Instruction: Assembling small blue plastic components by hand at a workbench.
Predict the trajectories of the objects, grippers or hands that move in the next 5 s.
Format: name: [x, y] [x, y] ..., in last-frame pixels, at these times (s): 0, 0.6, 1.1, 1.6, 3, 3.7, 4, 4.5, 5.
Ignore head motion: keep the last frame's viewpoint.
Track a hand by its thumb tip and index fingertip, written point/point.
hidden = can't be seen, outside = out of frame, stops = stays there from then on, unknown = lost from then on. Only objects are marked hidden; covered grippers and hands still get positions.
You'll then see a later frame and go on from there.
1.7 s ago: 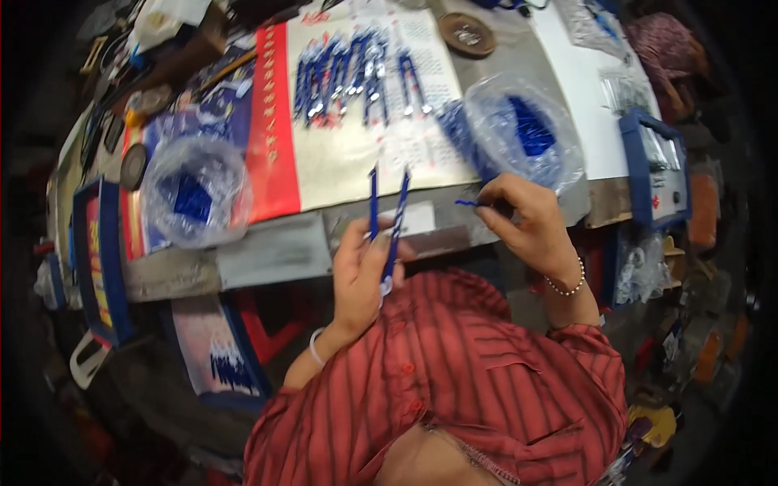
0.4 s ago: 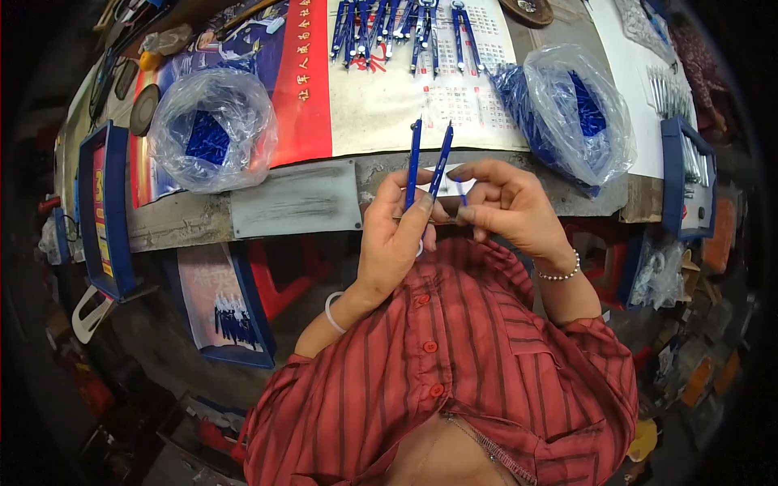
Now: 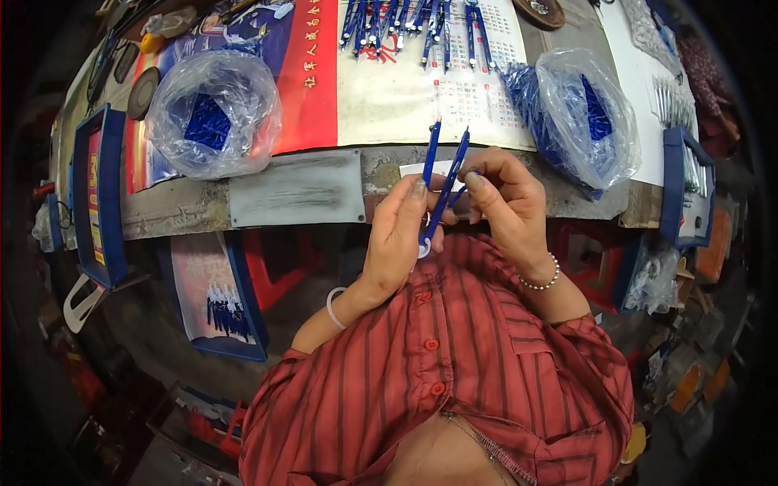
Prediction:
blue drawing compass: [435, 194] [430, 194] [406, 200] [427, 200] [339, 227] [349, 194] [377, 195] [389, 195] [398, 205]
small blue plastic piece: [457, 197] [451, 174] hidden hidden hidden hidden hidden hidden hidden
small blue plastic piece: hidden hidden hidden hidden hidden [353, 121] [406, 147] [411, 167] [409, 199]
left hand: [417, 184]/[445, 185] [441, 202]/[443, 193] [398, 177]/[421, 185] [406, 185]/[434, 197] [329, 227]/[338, 230] [338, 208]/[346, 208] [364, 204]/[369, 203] [383, 203]/[387, 196] [394, 215]/[398, 202]
right hand: [473, 179]/[466, 172] [450, 176]/[458, 151] [439, 169]/[438, 177] [458, 174]/[453, 175] [225, 125]/[224, 120] [354, 129]/[341, 116] [405, 142]/[391, 134] [411, 157]/[403, 149] [425, 204]/[424, 197]

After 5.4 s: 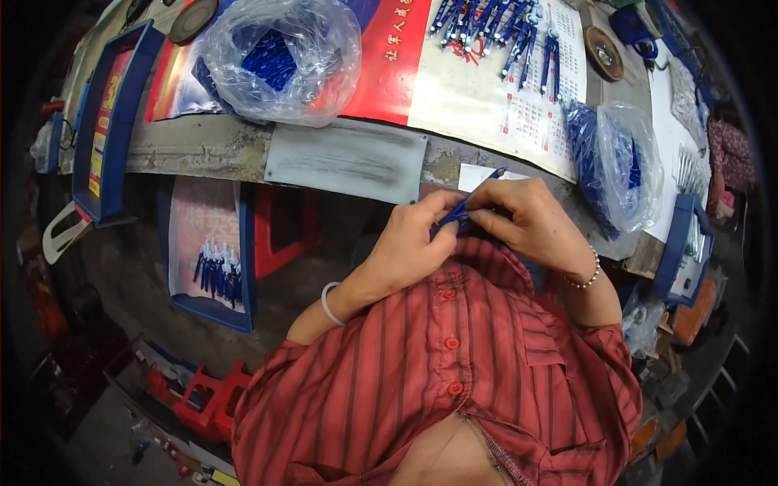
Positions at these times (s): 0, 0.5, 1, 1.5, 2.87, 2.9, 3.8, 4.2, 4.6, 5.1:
blue drawing compass: [457, 214] [466, 198] [489, 212] [481, 196] [465, 192] [465, 194] [464, 201] [476, 195] [495, 183] [482, 214]
left hand: [455, 223]/[461, 201] [451, 206]/[458, 198] [470, 218]/[478, 226] [462, 204]/[467, 216] [453, 198]/[455, 215] [453, 199]/[455, 216] [477, 213]/[479, 171] [486, 212]/[490, 176] [486, 204]/[490, 168] [478, 225]/[477, 212]
right hand: [481, 214]/[478, 207] [503, 181]/[535, 136] [495, 181]/[485, 189] [470, 189]/[467, 196] [470, 195]/[469, 200] [471, 194]/[469, 195] [488, 193]/[486, 188] [496, 187]/[501, 192] [497, 186]/[499, 182] [507, 235]/[507, 208]

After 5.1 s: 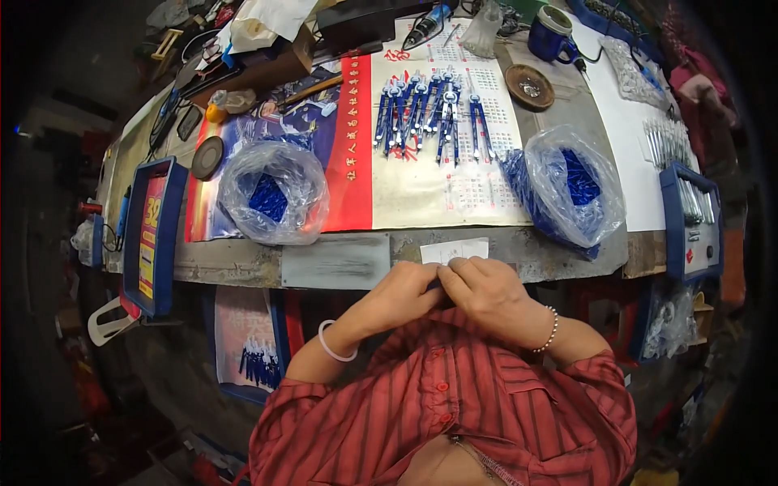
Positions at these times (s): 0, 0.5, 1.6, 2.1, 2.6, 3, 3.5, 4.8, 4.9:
blue drawing compass: [438, 279] [451, 195] [453, 210] [445, 245] [445, 260] [443, 257] [459, 219] [453, 212] [453, 213]
left hand: [441, 288]/[440, 279] [450, 242]/[455, 229] [448, 241]/[446, 246] [446, 244]/[445, 234] [456, 246]/[449, 253] [447, 228]/[447, 258] [454, 232]/[451, 225] [450, 248]/[440, 245] [450, 248]/[440, 245]
right hand: [458, 290]/[449, 269] [469, 236]/[473, 231] [445, 193]/[448, 203] [450, 271]/[445, 263] [449, 287]/[442, 283] [446, 283]/[443, 282] [458, 250]/[453, 246] [443, 196]/[448, 206] [443, 195]/[449, 207]

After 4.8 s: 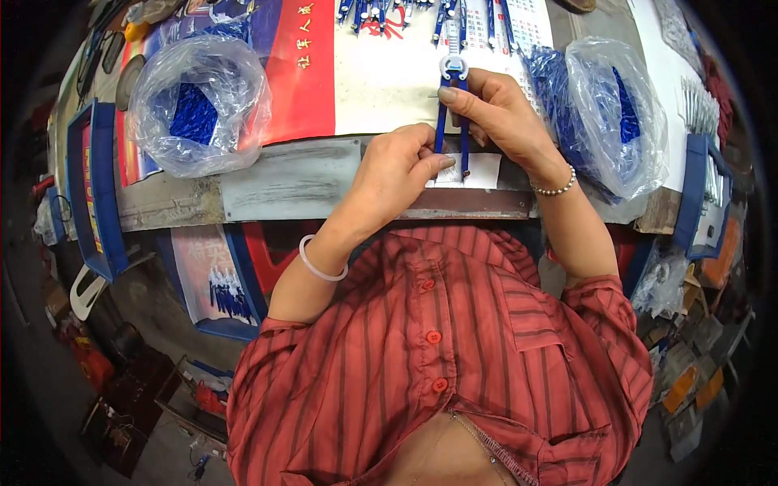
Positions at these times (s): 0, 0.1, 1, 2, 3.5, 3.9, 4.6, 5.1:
blue drawing compass: [453, 115] [454, 116] [457, 114] [456, 114] [455, 112] [447, 132] [430, 190] [221, 275]
left hand: [446, 163]/[431, 157] [446, 163]/[431, 157] [447, 162]/[430, 157] [447, 160]/[431, 152] [445, 157]/[431, 149] [440, 199]/[437, 192] [417, 242]/[413, 231] [234, 298]/[228, 295]
right hand: [442, 94]/[447, 107] [442, 92]/[448, 108] [443, 94]/[454, 104] [444, 91]/[446, 96] [443, 87]/[458, 103] [464, 169]/[461, 161] [438, 234]/[438, 221] [363, 346]/[351, 321]

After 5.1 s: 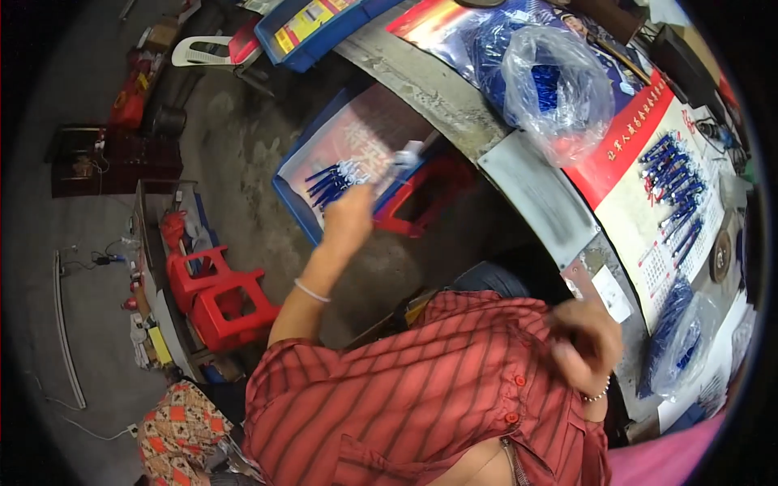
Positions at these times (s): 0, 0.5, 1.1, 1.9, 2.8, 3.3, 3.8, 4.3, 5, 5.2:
blue drawing compass: [391, 174] [331, 183] hidden hidden hidden hidden hidden hidden hidden hidden
blue drawing compass: [683, 226] [683, 226] [683, 226] [689, 223] [646, 331] [625, 316] [619, 313] [624, 309] [628, 294] [625, 296]
small blue plastic piece: hidden hidden hidden hidden hidden hidden hidden [662, 354] [634, 316] [633, 313]
left hand: [377, 200]/[375, 191] [324, 200]/[325, 194] [547, 206]/[557, 195] [671, 228]/[673, 211] [619, 322]/[627, 308] [607, 320]/[616, 313] [606, 315]/[613, 305] [613, 318]/[620, 309] [618, 314]/[630, 296] [616, 314]/[626, 295]

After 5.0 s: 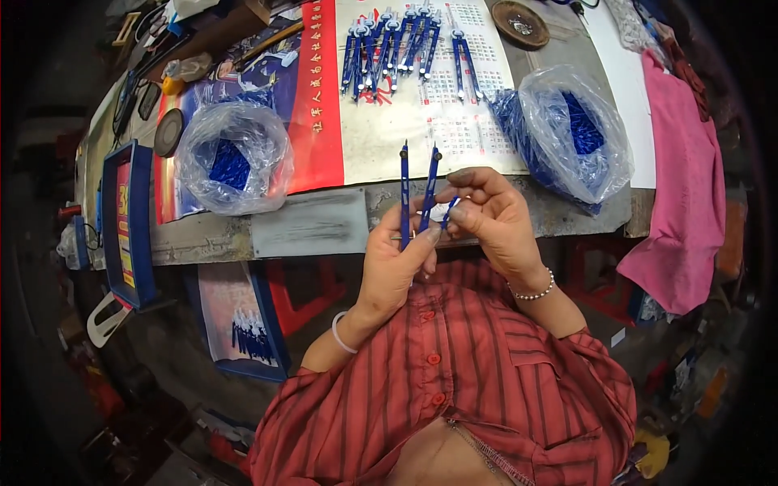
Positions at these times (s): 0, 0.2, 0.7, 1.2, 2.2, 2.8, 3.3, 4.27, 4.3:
blue drawing compass: [416, 213] [417, 216] [413, 216] [419, 226] [417, 230] [326, 273] [325, 263] [387, 230] [388, 230]
small blue plastic piece: [450, 213] [451, 209] [457, 210] [465, 218] [441, 212] hidden hidden hidden hidden
left hand: [436, 230]/[436, 200] [435, 232]/[433, 203] [427, 228]/[431, 206] [439, 240]/[438, 209] [430, 239]/[440, 231] [336, 269]/[355, 267] [335, 262]/[346, 262] [387, 234]/[393, 228] [390, 234]/[395, 228]
right hand: [457, 207]/[453, 186] [448, 220]/[446, 200] [446, 220]/[449, 210] [462, 232]/[458, 209] [441, 206]/[442, 194] [255, 166]/[251, 158] [241, 162]/[238, 159] [416, 178]/[414, 178] [419, 178]/[416, 179]

